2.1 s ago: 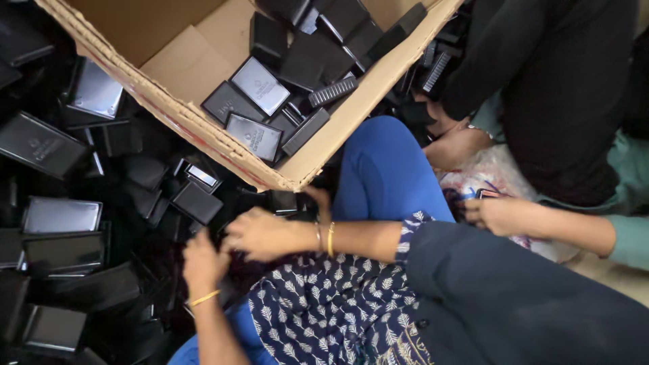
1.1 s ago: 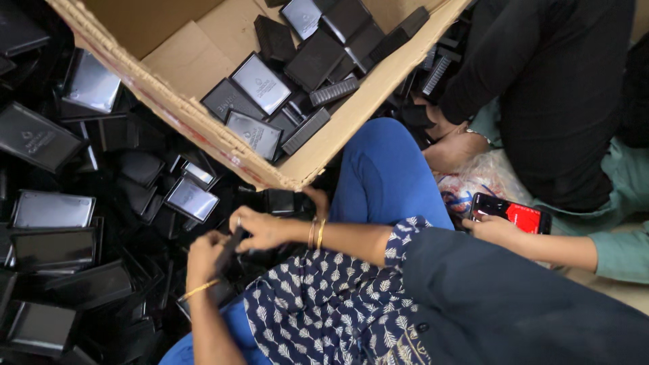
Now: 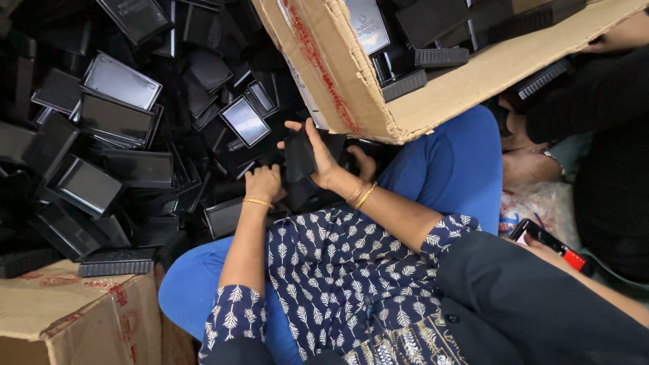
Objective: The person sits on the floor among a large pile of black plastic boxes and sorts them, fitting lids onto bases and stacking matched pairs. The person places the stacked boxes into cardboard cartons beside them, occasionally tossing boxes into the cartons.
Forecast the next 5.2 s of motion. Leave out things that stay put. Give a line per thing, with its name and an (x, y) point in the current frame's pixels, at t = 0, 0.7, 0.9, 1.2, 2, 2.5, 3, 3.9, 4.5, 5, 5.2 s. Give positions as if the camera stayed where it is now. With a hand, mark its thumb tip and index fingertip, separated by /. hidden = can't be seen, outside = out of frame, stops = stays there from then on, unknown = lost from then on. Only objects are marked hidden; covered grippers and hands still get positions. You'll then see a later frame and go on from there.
black plastic box base: (299, 157) (302, 155) (302, 156) (303, 156) (301, 157) (302, 155) (302, 162) (279, 161) (290, 161) (287, 157) (286, 149)
black plastic box lid: (244, 121) (244, 121) (244, 121) (244, 128) (255, 122) (266, 132) (268, 138) (276, 140) (273, 141) (272, 143) (278, 146)
left hand: (283, 193)/(275, 169) (253, 188)/(252, 190) (251, 166)/(248, 162) (271, 166)/(251, 145) (262, 143)/(257, 136) (257, 145)/(254, 142) (238, 131)/(241, 130) (265, 138)/(272, 145) (280, 159)/(272, 128) (276, 165)/(270, 131) (288, 171)/(280, 130)
right hand: (312, 120)/(287, 124) (312, 119)/(290, 129) (310, 119)/(289, 129) (310, 120)/(290, 130) (308, 121)/(289, 131) (311, 119)/(294, 125) (299, 130)/(286, 131) (275, 175)/(267, 159) (288, 140)/(293, 110) (289, 139)/(291, 109) (296, 132)/(294, 114)

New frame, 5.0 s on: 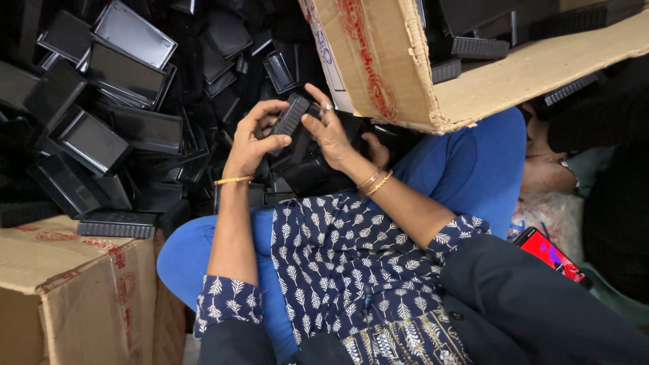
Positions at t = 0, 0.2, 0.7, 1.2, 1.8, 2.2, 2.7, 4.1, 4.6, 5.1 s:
black plastic box base: (300, 137) (300, 128) (286, 120) (490, 95) hidden hidden hidden hidden hidden hidden
black plastic box lid: (289, 120) (295, 124) (286, 112) (490, 92) hidden hidden hidden hidden hidden hidden
black plastic box base: hidden hidden hidden (338, 135) (337, 135) (333, 135) (317, 128) (307, 118) (303, 123) (300, 122)
left hand: (288, 143)/(286, 107) (301, 151)/(296, 108) (275, 132)/(271, 111) (247, 107)/(243, 104) (297, 157)/(289, 136) (278, 129)/(266, 114) (302, 165)/(294, 142) (268, 135)/(265, 127) (270, 131)/(262, 110) (267, 137)/(263, 117)
right hand: (304, 118)/(308, 88) (312, 112)/(310, 93) (296, 124)/(296, 108) (426, 88)/(463, 61) (338, 142)/(339, 132) (333, 136)/(332, 121) (330, 148)/(329, 121) (311, 136)/(318, 108) (308, 141)/(313, 113) (307, 140)/(312, 111)

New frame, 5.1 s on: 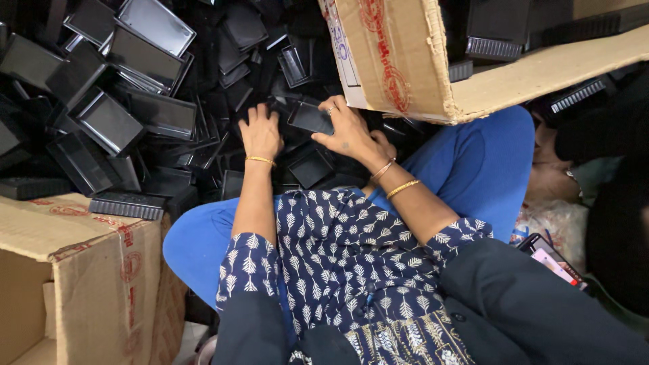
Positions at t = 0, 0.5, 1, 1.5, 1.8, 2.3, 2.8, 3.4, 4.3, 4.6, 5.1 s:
left hand: (276, 132)/(273, 113) (263, 99)/(251, 82) (257, 113)/(239, 85) (285, 122)/(271, 108) (299, 148)/(290, 113) (293, 156)/(291, 139) (268, 112)/(262, 100) (257, 109)/(256, 90) (296, 150)/(303, 128) (305, 156)/(308, 125) (295, 138)/(296, 128)
right hand: (316, 137)/(322, 108) (316, 136)/(318, 100) (310, 134)/(318, 93) (310, 134)/(318, 96) (309, 135)/(316, 98) (309, 134)/(316, 99) (308, 132)/(317, 93) (309, 132)/(318, 90) (310, 133)/(315, 91) (306, 136)/(307, 93) (304, 134)/(309, 89)

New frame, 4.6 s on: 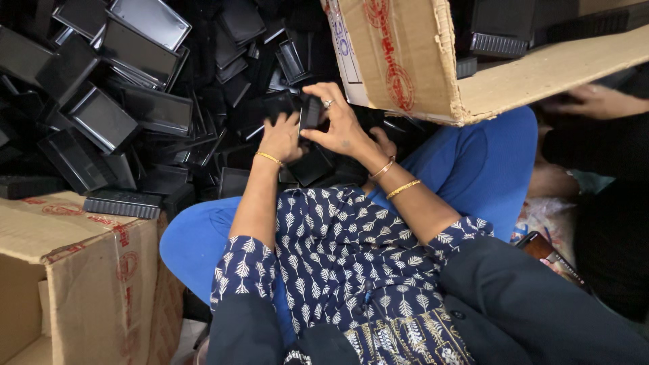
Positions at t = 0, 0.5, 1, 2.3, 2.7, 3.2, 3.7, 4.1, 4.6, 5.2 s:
black plastic box base: (310, 113) (307, 111) (304, 116) (317, 102) (314, 101) (314, 105) (313, 101) (307, 105) (307, 99) (301, 106)
black plastic box lid: (270, 112) (274, 109) (275, 87) (301, 101) (303, 100) (310, 101) (311, 98) (306, 101) (307, 95) (299, 104)
left hand: (304, 153)/(307, 121) (294, 135)/(295, 125) (260, 97)/(263, 85) (308, 129)/(296, 90) (312, 121)/(301, 88) (323, 140)/(303, 82) (314, 122)/(295, 92) (305, 117)/(293, 98) (295, 111)/(279, 93) (281, 113)/(274, 86)
right hand: (304, 133)/(305, 89) (302, 131)/(307, 85) (304, 119)/(309, 86) (315, 118)/(312, 70) (315, 114)/(316, 71) (338, 86)/(325, 71) (327, 91)/(323, 91) (314, 109)/(318, 77) (321, 103)/(326, 82) (318, 107)/(321, 96)

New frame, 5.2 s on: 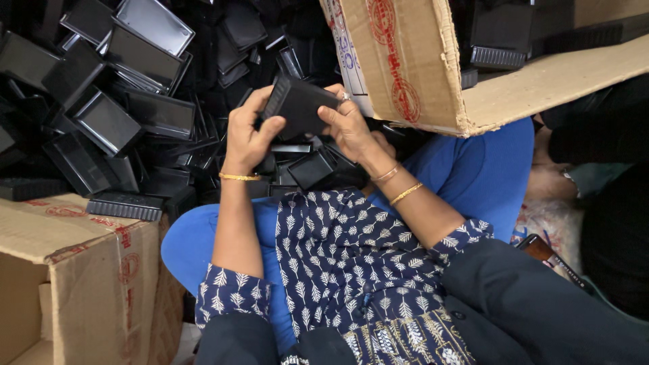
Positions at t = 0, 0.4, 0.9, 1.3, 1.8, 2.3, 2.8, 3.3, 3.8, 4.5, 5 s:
black plastic box base: (301, 108) (538, 64) (454, 166) (391, 158) (353, 184) hidden hidden hidden hidden hidden hidden
black plastic box lid: (299, 106) (538, 64) (454, 166) (391, 158) (353, 184) hidden hidden hidden hidden hidden hidden
black plastic box lid: hidden hidden hidden (240, 71) (225, 65) (186, 93) (185, 89) (271, 108) (295, 120) (308, 105) (308, 101)
black plastic box base: hidden hidden hidden hidden hidden hidden (324, 108) (310, 118) (302, 121) (309, 111) (309, 110)
left hand: (282, 116)/(275, 90) (190, 88)/(214, 72) (256, 96)/(241, 81) (254, 94)/(253, 78) (224, 85)/(218, 80) (177, 110)/(178, 99) (153, 120)/(149, 87) (275, 145)/(262, 102) (288, 162)/(287, 117) (298, 137)/(279, 104) (286, 125)/(272, 93)
right hand: (318, 110)/(321, 99) (450, 102)/(381, 45) (318, 131)/(322, 108) (394, 191)/(394, 155) (364, 206)/(367, 177) (346, 154)/(347, 148) (322, 138)/(326, 119) (322, 133)/(323, 98) (323, 138)/(347, 48) (326, 104)/(324, 72) (324, 111)/(327, 91)

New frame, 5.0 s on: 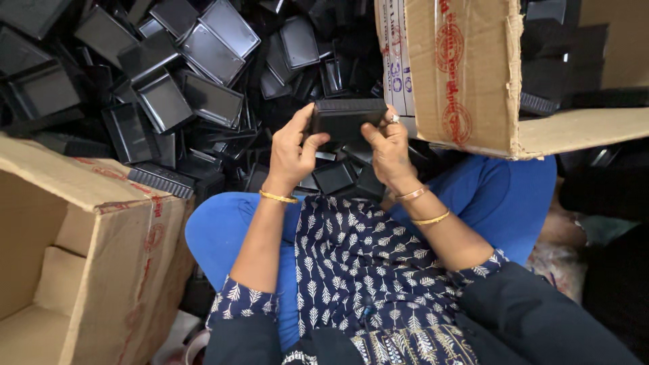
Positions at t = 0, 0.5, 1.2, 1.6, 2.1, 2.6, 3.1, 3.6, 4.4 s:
black plastic box lid: hidden (320, 117) (322, 116) (330, 129) (321, 151) (338, 122) (343, 120) (350, 123) (347, 102)
black plastic box base: hidden (359, 152) (355, 147) (362, 146) (341, 158) (345, 132) (349, 131) (354, 130) (352, 112)
left hand: (325, 133)/(318, 101) (302, 111)/(297, 101) (325, 148)/(327, 137) (317, 127)/(314, 118) (301, 138)/(311, 121) (347, 131)/(330, 100) (346, 136)/(334, 101) (351, 144)/(343, 103) (338, 133)/(327, 104)
right hand: (360, 126)/(366, 109) (448, 137)/(452, 123) (362, 162)/(368, 157) (362, 157)/(362, 137) (352, 163)/(339, 124) (353, 136)/(349, 103) (368, 119)/(360, 91) (369, 119)/(362, 96) (375, 108)/(369, 84)

